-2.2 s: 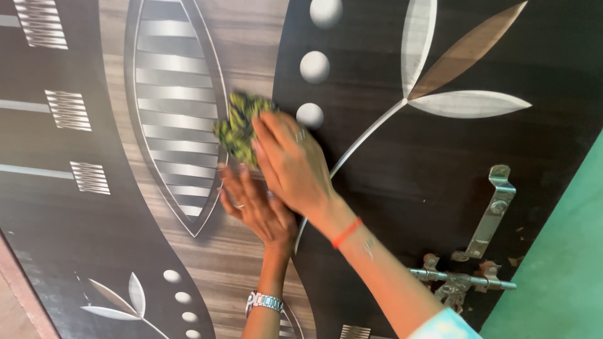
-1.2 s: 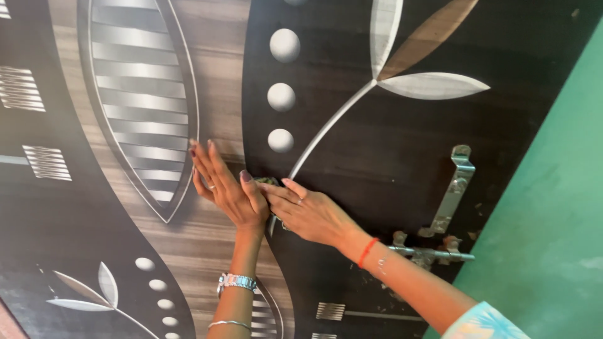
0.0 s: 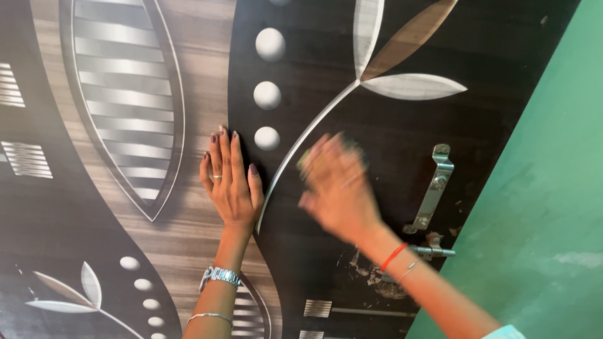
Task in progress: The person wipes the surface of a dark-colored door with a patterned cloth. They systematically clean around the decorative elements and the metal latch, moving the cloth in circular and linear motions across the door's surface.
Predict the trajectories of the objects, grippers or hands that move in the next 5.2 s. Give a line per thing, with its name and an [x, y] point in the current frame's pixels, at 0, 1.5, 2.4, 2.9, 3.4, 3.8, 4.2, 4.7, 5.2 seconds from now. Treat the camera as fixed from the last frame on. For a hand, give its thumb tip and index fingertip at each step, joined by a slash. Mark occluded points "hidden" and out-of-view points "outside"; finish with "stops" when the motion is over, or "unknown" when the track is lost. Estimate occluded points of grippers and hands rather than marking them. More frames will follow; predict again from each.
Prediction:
green and black patterned cloth: [333, 158] [277, 159] [225, 127] [186, 145] [209, 171] [159, 107] [233, 162] [235, 167] [230, 159]
left hand: [249, 164]/[232, 134] [286, 183]/[290, 154] [256, 138]/[232, 113] [208, 164]/[207, 132] [235, 179]/[224, 147] [192, 105]/[158, 76] [258, 180]/[249, 151] [243, 183]/[228, 153] [248, 178]/[234, 157]
right hand: [304, 203]/[312, 156] [330, 149]/[336, 114] [329, 147]/[332, 112] [327, 147]/[331, 112] [327, 146]/[331, 113] [328, 148]/[330, 114] [328, 149]/[331, 116] [329, 149]/[333, 116] [221, 208]/[213, 174]

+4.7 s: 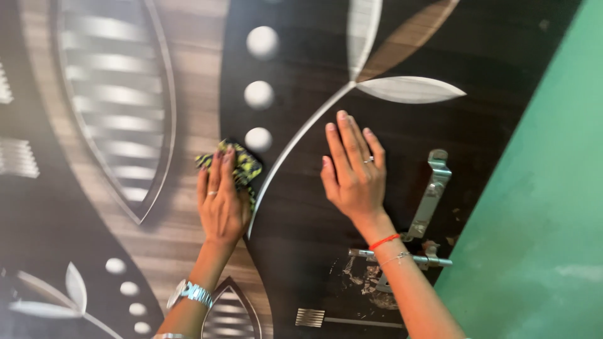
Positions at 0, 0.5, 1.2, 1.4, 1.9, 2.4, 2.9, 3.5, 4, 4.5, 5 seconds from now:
green and black patterned cloth: [232, 169] [227, 161] [222, 155] [223, 111] [233, 178] [276, 129] [382, 144] [322, 205] [290, 208] [255, 159] [201, 164]
left hand: [239, 186]/[225, 155] [245, 181]/[231, 159] [244, 183]/[208, 160] [239, 183]/[196, 163] [221, 188]/[187, 163] [222, 184]/[198, 156] [230, 181]/[211, 152] [228, 179]/[216, 151] [227, 182]/[216, 154] [210, 184]/[175, 162] [225, 189]/[187, 165]
right hand: [327, 155]/[332, 122] [215, 211]/[208, 176] [203, 215]/[191, 168] [205, 157]/[202, 106] [249, 214]/[230, 196] [271, 169]/[259, 129] [347, 178]/[358, 137] [281, 230]/[315, 189] [257, 249]/[264, 207] [243, 204]/[229, 168] [222, 196]/[182, 173]

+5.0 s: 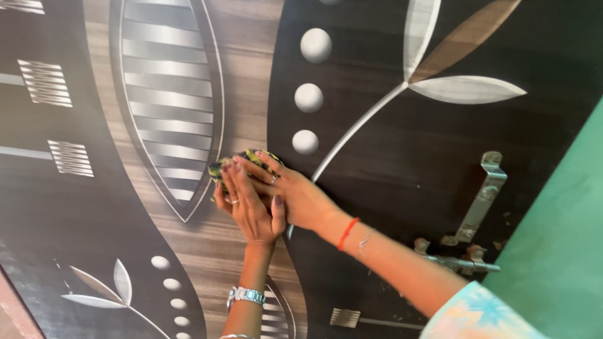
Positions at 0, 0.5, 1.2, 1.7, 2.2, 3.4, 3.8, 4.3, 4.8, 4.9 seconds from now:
green and black patterned cloth: [245, 166] [303, 129] [442, 158] [406, 208] [401, 171] [430, 197] [395, 176] [365, 137] [311, 171] [311, 136]
left hand: [270, 192]/[233, 167] [265, 191]/[239, 161] [273, 184]/[250, 155] [275, 184]/[251, 154] [424, 224]/[403, 179] [436, 228]/[454, 195] [414, 214]/[415, 174] [401, 175]/[380, 130] [348, 196]/[322, 156] [349, 172]/[323, 129]
right hand: [265, 198]/[227, 175] [285, 182]/[270, 139] [387, 181]/[420, 146] [354, 224]/[387, 189] [363, 217]/[369, 175] [479, 201]/[476, 182] [433, 212]/[428, 193] [416, 209]/[418, 181] [374, 208]/[405, 170] [369, 211]/[403, 175]

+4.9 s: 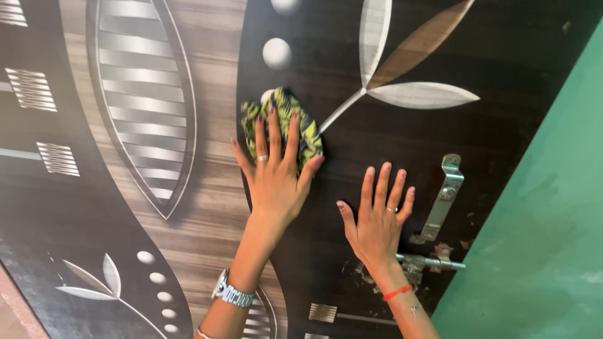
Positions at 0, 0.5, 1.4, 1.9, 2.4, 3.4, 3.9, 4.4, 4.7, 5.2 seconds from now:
green and black patterned cloth: [281, 130] [253, 200] [296, 137] [295, 141] [362, 200] [345, 166] [344, 129] [314, 133] [279, 174] [264, 71]
left hand: [318, 164]/[293, 123] [286, 216]/[259, 183] [308, 170]/[309, 133] [303, 172]/[291, 142] [297, 174]/[302, 143] [290, 173]/[290, 141] [288, 175]/[286, 142] [255, 188]/[243, 157] [252, 188]/[228, 160] [248, 188]/[224, 162]
right hand: [340, 202]/[372, 167] [338, 201]/[370, 167] [341, 202]/[374, 169] [275, 181]/[294, 137] [321, 211]/[367, 183] [307, 200]/[327, 159] [301, 168]/[323, 125] [279, 174]/[287, 133] [266, 208]/[255, 177] [239, 123]/[226, 84]

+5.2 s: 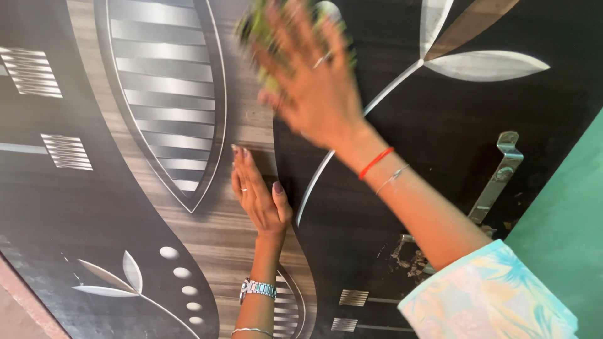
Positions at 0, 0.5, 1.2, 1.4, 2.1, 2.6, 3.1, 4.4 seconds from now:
green and black patterned cloth: [292, 40] [312, 59] [373, 80] [416, 137] [410, 189] [381, 180] [435, 129] [413, 163]
left hand: [274, 181]/[244, 152] [273, 186]/[246, 153] [289, 178]/[269, 146] [291, 177]/[272, 146] [272, 239]/[262, 215] [412, 213]/[399, 171] [468, 159]/[482, 138] [424, 182]/[442, 143]
right hand: [262, 106]/[246, 57] [291, 120]/[276, 68] [351, 138]/[350, 94] [371, 171]/[395, 130] [362, 217]/[401, 174] [399, 217]/[421, 155] [493, 171]/[545, 145] [486, 184]/[542, 154]

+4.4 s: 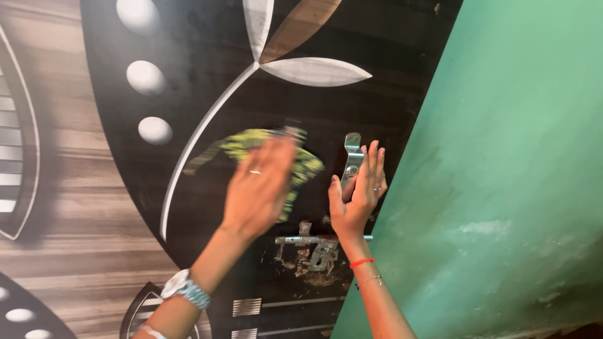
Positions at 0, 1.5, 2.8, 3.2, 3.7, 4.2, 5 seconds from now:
green and black patterned cloth: [271, 165] [199, 188] [212, 117] [198, 121] [188, 192] [177, 148] [102, 136]
left hand: [285, 182]/[291, 145] [238, 211]/[231, 169] [246, 142]/[263, 106] [238, 137]/[236, 94] [223, 197]/[221, 162] [212, 159]/[210, 119] [150, 147]/[137, 103]
right hand: [335, 178]/[367, 149] [270, 162]/[273, 127] [288, 165]/[289, 133] unknown

